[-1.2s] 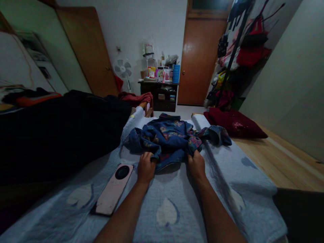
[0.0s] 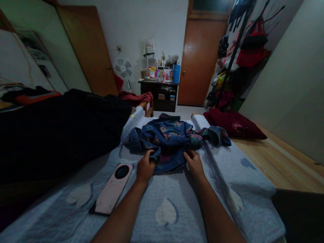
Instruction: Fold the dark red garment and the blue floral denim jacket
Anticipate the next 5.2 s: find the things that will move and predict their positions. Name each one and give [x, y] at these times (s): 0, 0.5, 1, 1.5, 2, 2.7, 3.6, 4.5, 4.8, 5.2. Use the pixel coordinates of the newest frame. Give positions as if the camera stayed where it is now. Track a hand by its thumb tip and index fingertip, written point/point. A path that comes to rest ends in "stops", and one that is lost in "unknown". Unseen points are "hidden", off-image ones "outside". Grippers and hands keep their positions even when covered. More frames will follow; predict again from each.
blue floral denim jacket: [170, 140] [170, 141] [169, 141] [169, 140] [170, 142] [168, 142] [168, 144] [167, 146] stops
left hand: [153, 159]/[155, 152] [153, 159]/[155, 153] [160, 161]/[162, 151] [158, 164]/[160, 148] [145, 157]/[140, 144] [157, 159]/[155, 151] [149, 161]/[153, 155] [138, 158]/[141, 151] [138, 170]/[141, 162] [132, 168]/[140, 158]

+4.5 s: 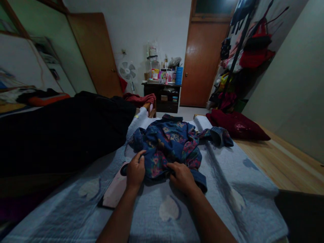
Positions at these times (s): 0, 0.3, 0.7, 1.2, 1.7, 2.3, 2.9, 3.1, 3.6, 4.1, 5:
left hand: [143, 156]/[145, 150] [142, 168]/[145, 161] [137, 165]/[144, 157] [145, 166]/[150, 157] [158, 148]/[155, 138] [156, 145]/[151, 134] [150, 135]/[151, 129] [151, 141]/[152, 132] [163, 169]/[169, 158] [162, 172]/[166, 160] [167, 180]/[175, 175]
right hand: [172, 175]/[166, 165] [173, 170]/[169, 163] [172, 171]/[167, 165] [179, 160]/[177, 154] [180, 169]/[182, 158] [181, 168]/[182, 158] [184, 164]/[185, 157] [183, 164]/[185, 158] [183, 165]/[184, 158] [187, 171]/[193, 161] [197, 173]/[198, 169]

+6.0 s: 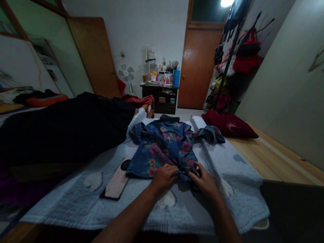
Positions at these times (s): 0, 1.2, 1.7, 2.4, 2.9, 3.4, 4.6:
blue floral denim jacket: [166, 147] [167, 151] [167, 151] [170, 152] stops
left hand: [179, 177]/[181, 172] [170, 181]/[178, 174] [164, 180]/[170, 178] [165, 183]/[170, 181] [162, 195]/[171, 185] [151, 142]/[149, 137] [163, 142]/[163, 140]
right hand: [190, 172]/[193, 162] [205, 193]/[198, 183] [186, 169]/[190, 163] [212, 152]/[210, 145] [192, 143]/[192, 142] [188, 144]/[192, 132] [178, 142]/[179, 135]

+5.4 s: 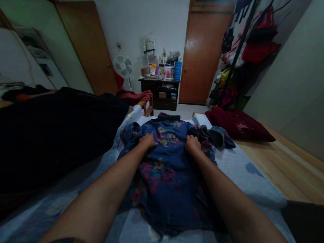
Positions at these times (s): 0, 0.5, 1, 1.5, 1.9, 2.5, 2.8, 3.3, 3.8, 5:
left hand: [158, 143]/[154, 137] [149, 136]/[144, 131] unknown
right hand: [187, 142]/[187, 139] [193, 140]/[190, 140] [193, 134]/[191, 132] [184, 149]/[187, 140] [185, 155]/[188, 148] [206, 176]/[204, 162] [211, 177]/[210, 168] [224, 175]/[214, 169] [236, 187]/[226, 174] [215, 201]/[204, 183]

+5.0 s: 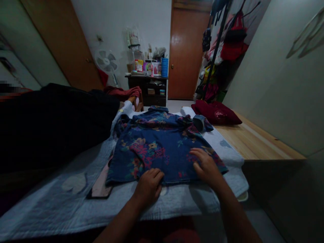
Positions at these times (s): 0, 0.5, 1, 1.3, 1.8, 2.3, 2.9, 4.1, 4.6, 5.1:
left hand: [157, 185]/[164, 179] [156, 177]/[155, 176] [153, 173]/[155, 171] [155, 171]/[156, 171] [154, 174]/[158, 169] [143, 175]/[148, 169] [140, 176]/[145, 167] [110, 169]/[107, 158] [95, 169]/[98, 159] [91, 175]/[100, 165]
right hand: [196, 163]/[188, 154] [163, 181]/[162, 172] [166, 171]/[164, 173] [168, 170]/[165, 171] [166, 172]/[162, 171] [165, 177]/[160, 177] [163, 179]/[161, 177] [166, 181]/[160, 181] [166, 172]/[164, 173] [161, 188]/[158, 181]

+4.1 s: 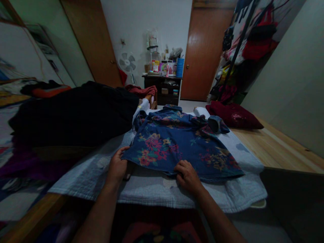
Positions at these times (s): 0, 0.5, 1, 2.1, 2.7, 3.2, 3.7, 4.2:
left hand: [131, 156]/[129, 147] [121, 154]/[123, 146] [117, 158]/[124, 151] [161, 177]/[167, 166] [168, 168]/[170, 170] [168, 168]/[170, 169] [164, 169]/[167, 168] [166, 168]/[168, 169]
right hand: [179, 175]/[174, 173] [180, 166]/[178, 167] [174, 180]/[172, 174] [179, 179]/[172, 172] [178, 180]/[173, 175] [177, 180]/[172, 173] [180, 173]/[175, 169] [173, 171]/[171, 172]

